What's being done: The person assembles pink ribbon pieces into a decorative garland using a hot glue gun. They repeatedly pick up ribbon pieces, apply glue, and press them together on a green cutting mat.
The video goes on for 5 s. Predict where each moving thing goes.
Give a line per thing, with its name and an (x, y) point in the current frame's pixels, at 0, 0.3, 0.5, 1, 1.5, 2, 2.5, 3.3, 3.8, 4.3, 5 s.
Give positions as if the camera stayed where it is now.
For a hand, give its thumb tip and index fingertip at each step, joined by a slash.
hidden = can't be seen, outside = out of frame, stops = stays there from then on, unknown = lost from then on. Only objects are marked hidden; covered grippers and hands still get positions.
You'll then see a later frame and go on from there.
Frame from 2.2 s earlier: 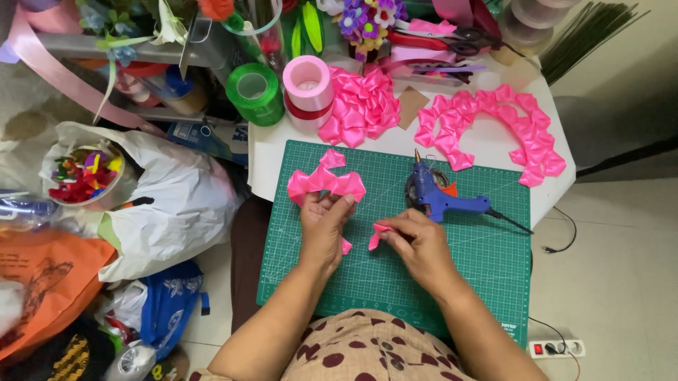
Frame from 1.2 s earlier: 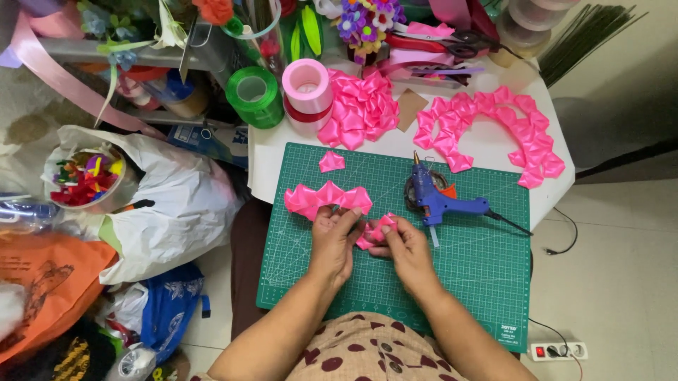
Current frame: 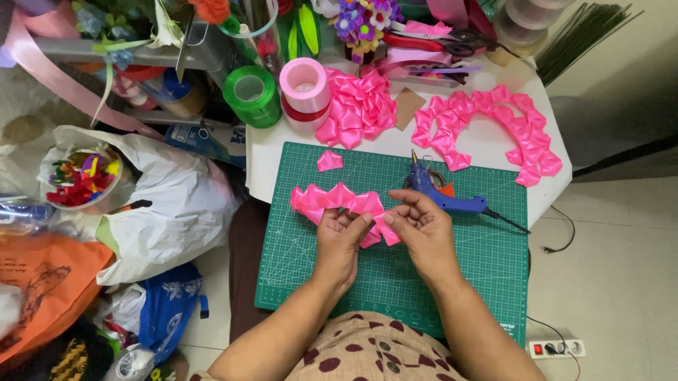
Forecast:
pink ribbon petal garland strip: (338, 198) (338, 198) (339, 198) (339, 199) (341, 197) (337, 188) (335, 186) (334, 182) (332, 184) stops
blue hot glue gun: (431, 194) (431, 194) (431, 194) (431, 194) (431, 194) (431, 194) (431, 194) (431, 194) (429, 197) (492, 206) (420, 246)
folded pink ribbon petal: (388, 231) (388, 231) (387, 231) (387, 230) (386, 229) (388, 226) (384, 225) (389, 221) (401, 205) stops
left hand: (377, 208)/(353, 200) (378, 209)/(353, 201) (378, 210)/(354, 200) (379, 211)/(355, 197) (382, 217)/(359, 198) (380, 222)/(362, 204) (376, 218)/(354, 199) (379, 225)/(368, 207) (369, 212)/(356, 206) (367, 203)/(351, 196) (361, 203)/(350, 193)
right hand: (384, 217)/(391, 193) (383, 217)/(392, 192) (382, 218)/(392, 191) (381, 218)/(391, 191) (380, 216)/(391, 190) (381, 218)/(389, 190) (380, 217)/(390, 189) (419, 197)/(407, 188) (450, 214)/(443, 182) (475, 226)/(473, 223) (414, 257)/(417, 249)

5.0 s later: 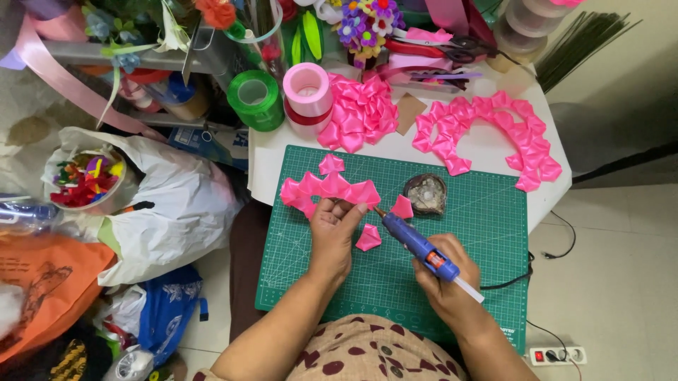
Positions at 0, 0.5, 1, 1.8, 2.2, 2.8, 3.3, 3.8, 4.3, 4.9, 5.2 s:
blue hot glue gun: (423, 248) (423, 246) (436, 193) (429, 193) stops
folded pink ribbon petal: (403, 207) (403, 207) (403, 207) (403, 207) (403, 207) (403, 207) (394, 249) (400, 242) (390, 223) stops
left hand: (364, 206)/(353, 195) (365, 205)/(354, 194) (364, 202)/(348, 186) (359, 201)/(344, 188) (360, 200)/(345, 188) (351, 203)/(339, 192) (356, 207)/(346, 198) (367, 206)/(351, 197) (372, 212)/(354, 205) (373, 213)/(356, 203) (373, 211)/(357, 200)
right hand: (415, 259)/(419, 251) (416, 258)/(421, 255) (449, 208)/(444, 181) (400, 202)/(397, 192) (394, 217)/(393, 203) (417, 280)/(414, 251) (413, 268)/(396, 230) (392, 245)/(387, 241) (383, 225)/(383, 225) (381, 218)/(383, 225) (380, 219)/(382, 225)

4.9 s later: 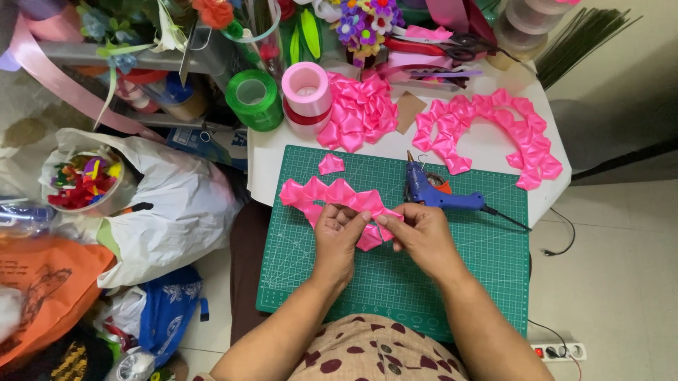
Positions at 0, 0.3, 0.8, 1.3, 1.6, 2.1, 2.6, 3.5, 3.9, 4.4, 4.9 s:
pink ribbon petal garland strip: (333, 194) (333, 194) (334, 194) (332, 194) (333, 195) (337, 194) (333, 190) (319, 180) stops
blue hot glue gun: (428, 194) (428, 194) (428, 194) (428, 194) (428, 194) (428, 194) (428, 194) (437, 239) (417, 248) stops
folded pink ribbon petal: (389, 219) (389, 219) (388, 219) (388, 220) (386, 224) (386, 219) (383, 218) (365, 195) stops
left hand: (371, 212)/(355, 203) (372, 211)/(356, 200) (372, 212)/(356, 197) (372, 218)/(354, 200) (375, 220)/(356, 202) (390, 235)/(370, 211) (376, 223)/(361, 206) (364, 206)/(342, 201) (363, 201)/(346, 187) (365, 203)/(349, 194) (365, 202)/(349, 192)
right hand: (380, 218)/(382, 225) (379, 219)/(381, 225) (377, 219)/(380, 221) (376, 224)/(377, 211) (381, 216)/(378, 213) (383, 211)/(381, 211) (401, 203)/(392, 184) (429, 254)/(438, 239) (411, 265)/(418, 248) (413, 257)/(417, 250) (414, 257)/(420, 255)

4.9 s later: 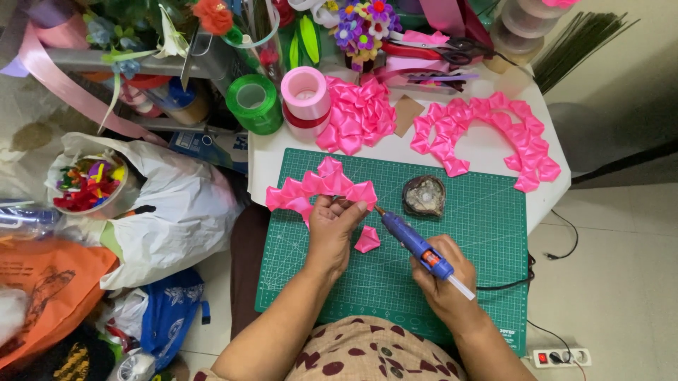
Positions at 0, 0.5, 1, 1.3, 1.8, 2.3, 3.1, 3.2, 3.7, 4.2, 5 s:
blue hot glue gun: (416, 246) (429, 198) stops
folded pink ribbon petal: (362, 194) (360, 190) (344, 185) (348, 191) (353, 193) (358, 195) (364, 200) stops
folded pink ribbon petal: (368, 240) (368, 240) (368, 240) (362, 242) (363, 246) (378, 234) (378, 229) (378, 229) (380, 229) (381, 229) (386, 223)
left hand: (365, 204)/(349, 194) (363, 198)/(344, 189) (347, 192)/(328, 181) (353, 197)/(333, 182) (357, 200)/(339, 188) (362, 203)/(343, 187) (368, 207)/(349, 189) (369, 208)/(350, 189) (374, 218)/(353, 194) (373, 219)/(352, 196) (373, 219)/(355, 199)
right hand: (413, 258)/(419, 257) (443, 211)/(440, 183) (408, 229)/(404, 216) (362, 246)/(364, 224) (368, 247)/(363, 243) (376, 232)/(374, 217) (378, 216)/(383, 209) (377, 215)/(382, 208) (379, 216)/(384, 207) (377, 214)/(374, 211) (379, 210)/(376, 213)

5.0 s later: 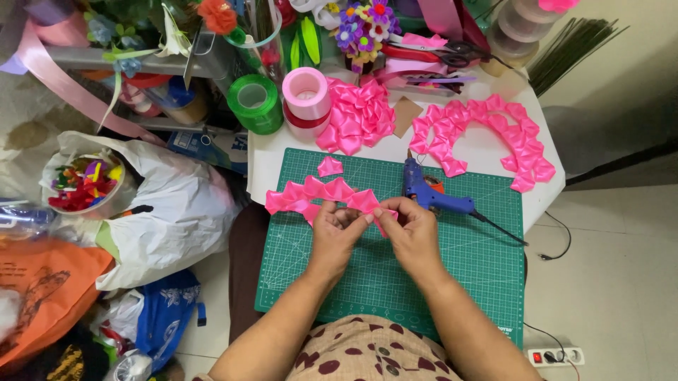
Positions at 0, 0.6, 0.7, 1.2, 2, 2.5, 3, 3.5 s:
pink ribbon petal garland strip: (326, 190) (307, 183) (307, 186) (321, 190) (321, 184) (313, 178) stops
blue hot glue gun: (425, 193) (425, 193) (425, 193) (425, 193) (421, 193) (433, 246) (423, 246) (422, 246)
folded pink ribbon petal: (362, 200) (326, 183) (326, 185) (348, 193) (347, 188) (340, 182) stops
folded pink ribbon petal: (386, 220) (350, 193) (353, 194) (374, 208) (372, 205) (363, 195) stops
folded pink ribbon petal: hidden (329, 241) (338, 239) (370, 245) stops
left hand: (371, 219)/(353, 199) (339, 193)/(328, 192) (339, 195)/(329, 196) (360, 206)/(353, 203) (368, 215)/(357, 200) (363, 204)/(351, 193) stops
right hand: (377, 210)/(375, 212) (328, 270)/(324, 265) (335, 265)/(331, 260) (385, 222)/(404, 189) (438, 213)/(431, 183) (428, 263)/(431, 248) (419, 262)/(422, 246) (416, 261)/(422, 251)

